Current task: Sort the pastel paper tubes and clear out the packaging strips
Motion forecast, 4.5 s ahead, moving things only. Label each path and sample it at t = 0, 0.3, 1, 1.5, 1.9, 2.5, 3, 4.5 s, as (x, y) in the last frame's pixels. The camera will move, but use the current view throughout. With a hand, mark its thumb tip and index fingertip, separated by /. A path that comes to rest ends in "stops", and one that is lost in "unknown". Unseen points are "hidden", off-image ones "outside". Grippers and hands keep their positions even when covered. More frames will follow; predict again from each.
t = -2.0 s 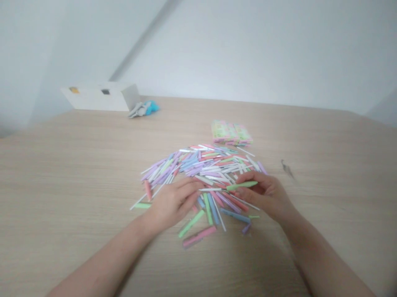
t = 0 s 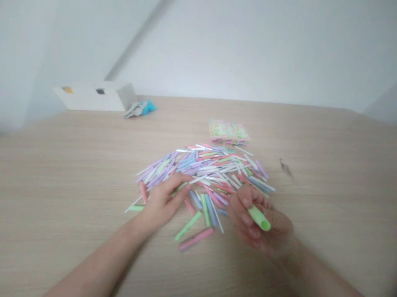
green tapered tube: (259, 218) (275, 238) (289, 258) (205, 199) (202, 198) (195, 193) (191, 188) (192, 190)
green tube with white insert: (189, 183) (190, 184) (191, 186) (194, 188) (195, 190) (189, 184) (185, 179) (186, 181)
short purple tube: (244, 230) (244, 230) (244, 230) (244, 230) (244, 230) (244, 230) (245, 245) (241, 251)
long blue tube: (233, 217) (233, 217) (233, 217) (233, 217) (233, 217) (233, 217) (234, 225) (230, 231)
left hand: (188, 188)/(194, 183) (189, 189)/(195, 183) (191, 190)/(197, 186) (195, 191)/(196, 198) (201, 198)/(207, 203) (195, 189)/(193, 202) (191, 183)/(195, 188) (193, 184)/(198, 188)
right hand: (258, 209)/(249, 206) (272, 223)/(255, 226) (274, 226)/(261, 240) (213, 205)/(206, 200) (205, 204)/(197, 196) (237, 187)/(231, 188) (226, 192)/(223, 193) (226, 192)/(229, 194)

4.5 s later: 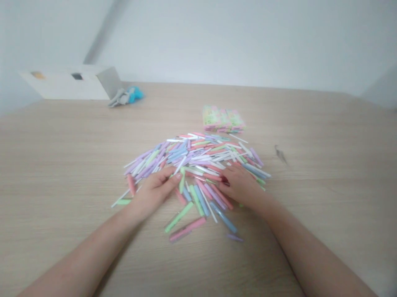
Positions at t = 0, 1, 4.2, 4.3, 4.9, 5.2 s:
green tapered tube: (182, 181) (184, 181) (174, 171) (175, 172) (181, 177) (186, 183)
green tube with white insert: (176, 172) (178, 172) (166, 164) (168, 165) (175, 170) (181, 175)
left hand: (183, 174)/(189, 178) (185, 176)/(190, 178) (174, 166)/(176, 173) unknown
right hand: (220, 181)/(223, 183) (218, 242)/(200, 226) (205, 165)/(202, 166) (204, 165)/(201, 166) (201, 164)/(201, 166) unknown

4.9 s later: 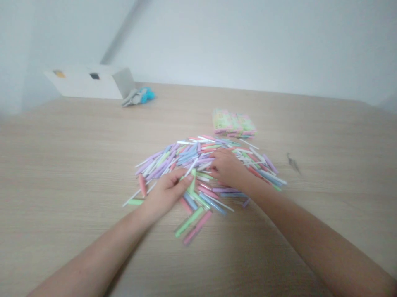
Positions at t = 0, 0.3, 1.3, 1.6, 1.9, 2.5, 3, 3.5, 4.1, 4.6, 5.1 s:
green tapered tube: (193, 181) (198, 187) (201, 194) (201, 196) (204, 199) (208, 206) (208, 206) (209, 206) (210, 205) (206, 202) (206, 202)
green tube with white insert: (187, 173) (193, 179) (197, 185) (198, 187) (201, 190) (204, 197) (204, 198) (204, 199) (204, 198) (202, 195) (202, 195)
short purple tube: (246, 202) (246, 202) (257, 219) (260, 225) (265, 232) (275, 243) (282, 253) (288, 262) (306, 280) stops
left hand: (194, 177)/(197, 186) (202, 186)/(202, 191) (204, 191)/(207, 197) (205, 194)/(209, 198) (205, 198)/(210, 202) (207, 204)/(216, 207) (208, 206)/(215, 209) (208, 206)/(213, 211) (208, 205)/(216, 207) (207, 202)/(215, 202) (206, 201)/(215, 199)

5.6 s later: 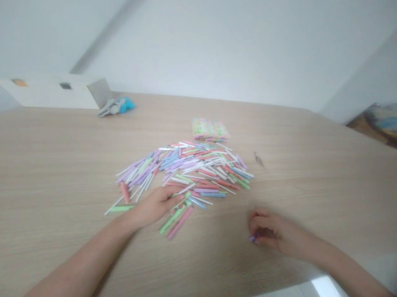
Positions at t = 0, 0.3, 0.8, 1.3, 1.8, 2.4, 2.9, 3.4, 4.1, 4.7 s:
green tapered tube: (187, 198) (187, 199) (187, 198) (187, 195) (186, 193) (186, 193) (186, 193) (186, 192) (188, 192) (193, 192)
short purple tube: (254, 239) (218, 207) (218, 204) (218, 202) (218, 198) (218, 198) hidden hidden hidden hidden
right hand: (257, 240)/(257, 241) (224, 211)/(224, 212) (207, 187)/(207, 188) (206, 187)/(203, 188) (214, 177)/(210, 178) (218, 176)/(216, 182) (213, 187)/(204, 187) (212, 183)/(208, 183) (209, 185)/(206, 186) (189, 200)/(189, 193)

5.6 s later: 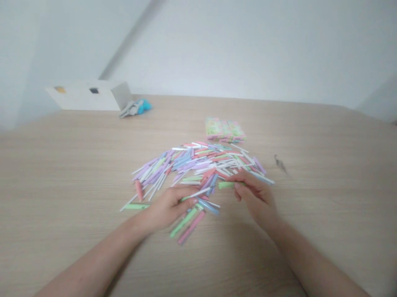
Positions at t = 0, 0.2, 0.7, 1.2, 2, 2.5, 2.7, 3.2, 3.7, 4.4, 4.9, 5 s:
green tapered tube: (228, 185) (229, 185) (223, 191) (216, 196) (212, 197) (213, 197) (212, 198) (214, 195) (213, 196) (220, 190) (229, 180) (241, 173)
left hand: (199, 200)/(208, 199) (198, 200)/(210, 197) (198, 204)/(209, 199) (198, 207)/(205, 200) (200, 204)/(208, 200) (200, 205)/(206, 201) (200, 205)/(205, 200) (195, 203)/(205, 195) (196, 203)/(206, 196) (198, 203)/(202, 189) stops
right hand: (236, 184)/(227, 182) (236, 183)/(228, 182) (225, 193)/(222, 190) (218, 198)/(216, 197) (215, 200)/(213, 199) (215, 199)/(213, 198) (214, 199)/(213, 200) (215, 199)/(214, 196) (214, 199)/(213, 200) (218, 191)/(220, 193) (230, 179)/(229, 179) (241, 170)/(241, 175)

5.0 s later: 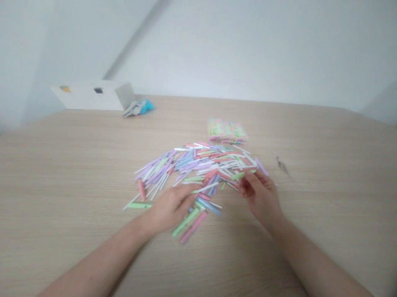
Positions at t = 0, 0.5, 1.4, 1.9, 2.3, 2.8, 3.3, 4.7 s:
green tapered tube: (244, 174) (242, 184) (271, 206) (230, 197) (234, 186) (230, 183) (226, 184) hidden
green tube with white insert: (200, 191) (200, 191) (201, 194) (200, 192) (200, 192) (201, 192) (200, 193) (204, 203)
left hand: (195, 196)/(205, 189) (195, 196)/(205, 190) (197, 198)/(206, 192) (195, 197)/(204, 191) (195, 197)/(205, 191) (195, 197)/(203, 191) (195, 198)/(204, 191) (203, 208)/(210, 200)
right hand: (244, 172)/(243, 176) (241, 175)/(238, 178) (266, 213)/(253, 204) (226, 197)/(226, 199) (227, 187)/(224, 190) (232, 187)/(225, 179) (233, 188)/(227, 182) (218, 201)/(214, 203)

